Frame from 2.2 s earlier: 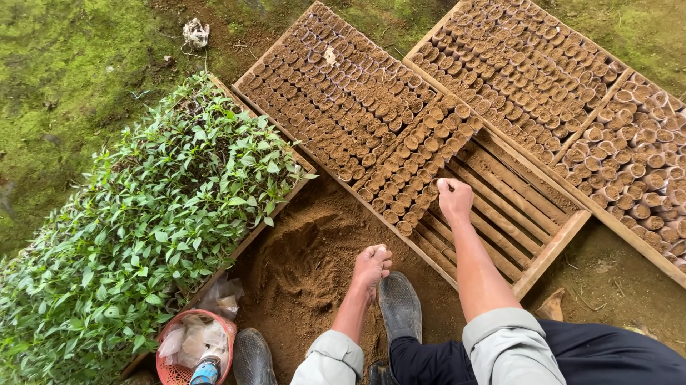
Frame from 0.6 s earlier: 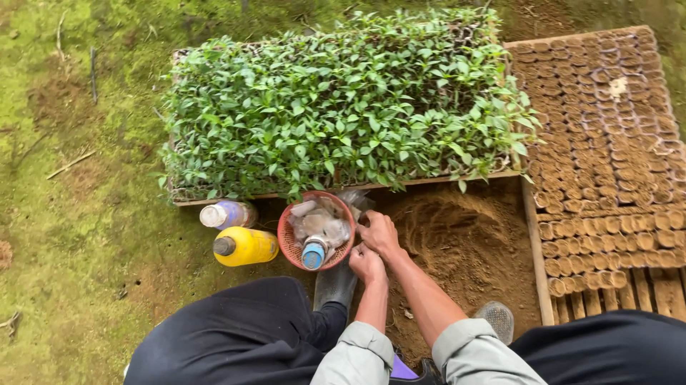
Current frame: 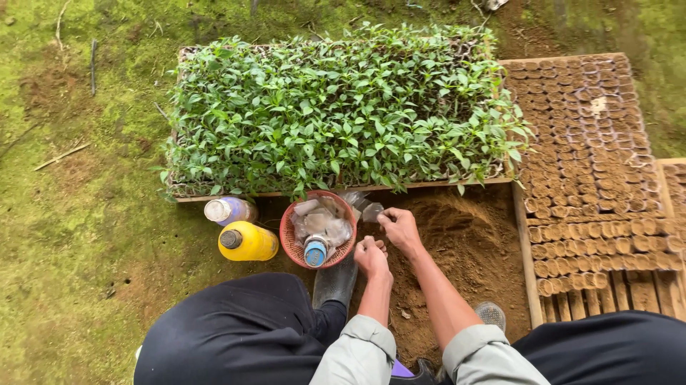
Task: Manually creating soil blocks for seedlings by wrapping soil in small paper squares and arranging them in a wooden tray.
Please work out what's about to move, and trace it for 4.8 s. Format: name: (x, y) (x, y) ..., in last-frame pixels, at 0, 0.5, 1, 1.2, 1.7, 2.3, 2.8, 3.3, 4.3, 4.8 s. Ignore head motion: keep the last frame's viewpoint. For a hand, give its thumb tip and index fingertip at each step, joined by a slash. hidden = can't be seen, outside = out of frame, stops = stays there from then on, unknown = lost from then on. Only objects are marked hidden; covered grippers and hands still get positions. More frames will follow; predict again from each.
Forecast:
small translucent white seedling sleeve: (372, 213) (415, 225) (437, 230) (441, 230) (445, 234) (446, 233) (447, 231) (443, 230) (424, 224) (424, 230)
left hand: (368, 237)/(374, 239) (387, 222)/(392, 225) (428, 226)/(430, 224) (430, 224)/(432, 225) (431, 224)/(435, 226) (428, 230)/(429, 232) (448, 246)/(439, 224) (441, 234)/(441, 235) (421, 229)/(420, 230) (421, 234)/(422, 235)
right hand: (380, 218)/(377, 218) (420, 228)/(419, 237) (445, 236)/(441, 245) (457, 235)/(448, 244) (459, 236)/(461, 232) (453, 238)/(453, 235) (451, 236)/(448, 231) (447, 236)/(445, 232) (435, 241)/(448, 228) (439, 236)/(439, 231)

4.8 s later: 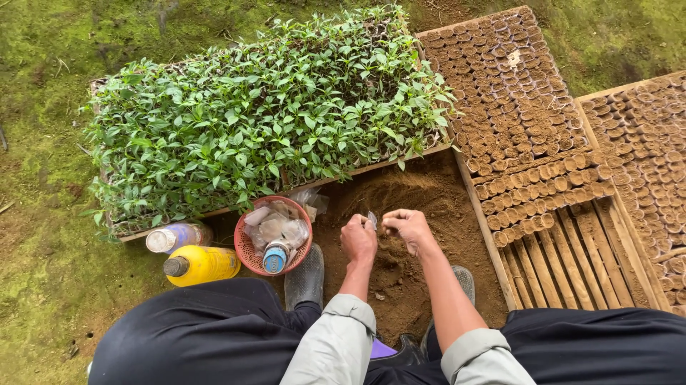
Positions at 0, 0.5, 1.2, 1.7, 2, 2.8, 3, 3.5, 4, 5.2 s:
left hand: (370, 224)/(371, 225) (372, 225)/(374, 225) (374, 225)/(377, 225) (376, 225)/(379, 224) (376, 225)/(379, 224) (369, 222)/(374, 224) (362, 224)/(373, 229) (369, 214)/(371, 207) (358, 212)/(360, 204) (360, 215)/(363, 209)
right hand: (385, 223)/(385, 217) (380, 215)/(379, 210) (386, 217)/(382, 211) (386, 218)/(381, 212) (385, 220)/(380, 212) (386, 227)/(381, 223) (383, 226)/(380, 223) (386, 227)/(377, 216) (400, 223)/(402, 217) (385, 213)/(382, 210)

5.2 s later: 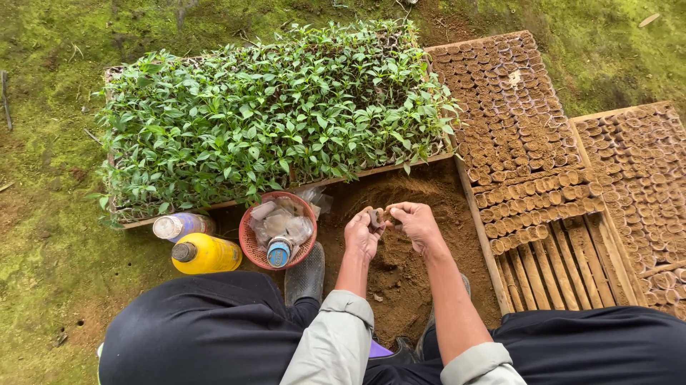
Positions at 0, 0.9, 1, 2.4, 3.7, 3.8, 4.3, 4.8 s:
right hand: (391, 210)/(388, 207) (394, 213)/(387, 207) (393, 213)/(387, 207) (399, 220)/(400, 210) (392, 206)/(390, 201) (392, 206)/(390, 200) (395, 210)/(388, 204) (397, 226)/(382, 216)

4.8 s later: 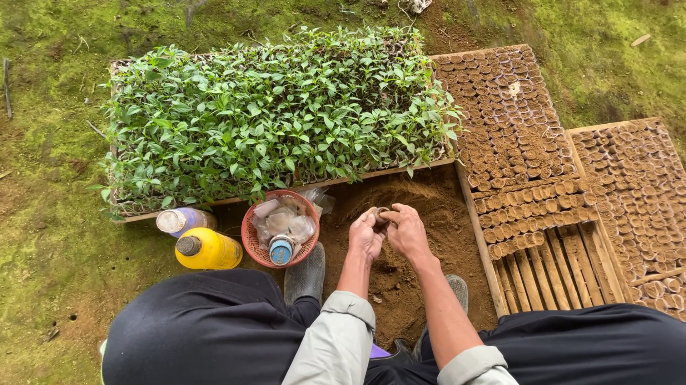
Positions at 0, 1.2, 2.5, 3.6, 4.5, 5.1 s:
right hand: (396, 228)/(382, 217) (395, 212)/(393, 208) (392, 211)/(383, 202) (380, 251)/(385, 229) (391, 206)/(389, 200) (386, 208)/(388, 202)

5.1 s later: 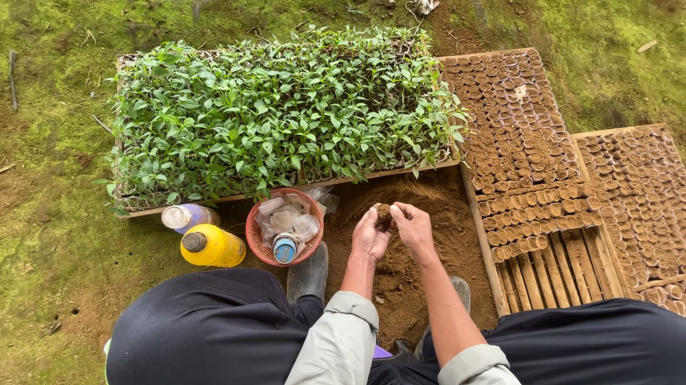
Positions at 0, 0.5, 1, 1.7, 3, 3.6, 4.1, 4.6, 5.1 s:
small translucent white seedling sleeve: (384, 214) (386, 216) (387, 217) (387, 219) (506, 240) (556, 244) (550, 245) hidden hidden
left hand: (372, 205)/(377, 203) (379, 209)/(383, 203) (379, 210)/(382, 205) (378, 210)/(382, 205) (497, 243)/(483, 237) (505, 246)/(478, 240) (509, 249)/(482, 243) (469, 238)/(454, 236) (362, 218)/(367, 225)
right hand: (392, 208)/(394, 203) (385, 209)/(392, 207) (385, 210)/(394, 208) (389, 209)/(395, 209) (522, 243)/(522, 240) (565, 246)/(566, 244) (550, 241)/(551, 239) (559, 228)/(562, 225) (391, 196)/(390, 199)

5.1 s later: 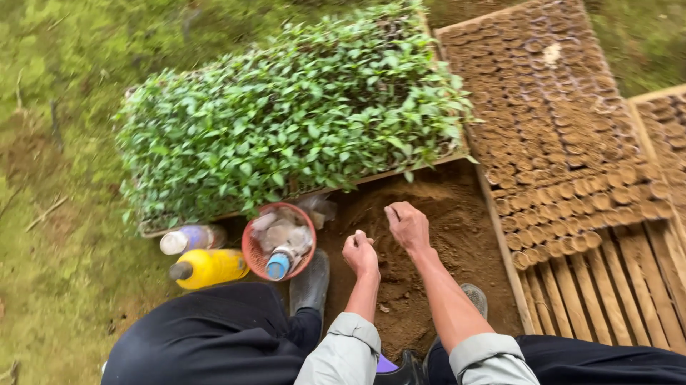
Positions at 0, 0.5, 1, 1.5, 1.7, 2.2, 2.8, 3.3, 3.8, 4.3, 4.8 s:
small tan seedling sleeve: hidden hidden (323, 217) (366, 227) (375, 231) (388, 234) (390, 236) (402, 226) (399, 229) (377, 228) (369, 227)
left hand: (360, 231)/(367, 237) (333, 246)/(333, 244) (328, 238)/(336, 240) (358, 220)/(364, 226) (367, 218)/(371, 221) (379, 222)/(382, 222) (378, 225)/(382, 226) (405, 244)/(394, 221) (395, 237)/(397, 237) (377, 233)/(377, 232) (368, 232)/(370, 230)
right hand: (387, 207)/(388, 208) (313, 223)/(317, 219) (325, 220)/(324, 217) (362, 238)/(366, 238) (376, 242)/(376, 243) (396, 238)/(397, 238) (394, 240)/(393, 240) (402, 232)/(403, 230) (404, 233)/(404, 235) (397, 238)/(407, 222) (398, 256)/(395, 252)

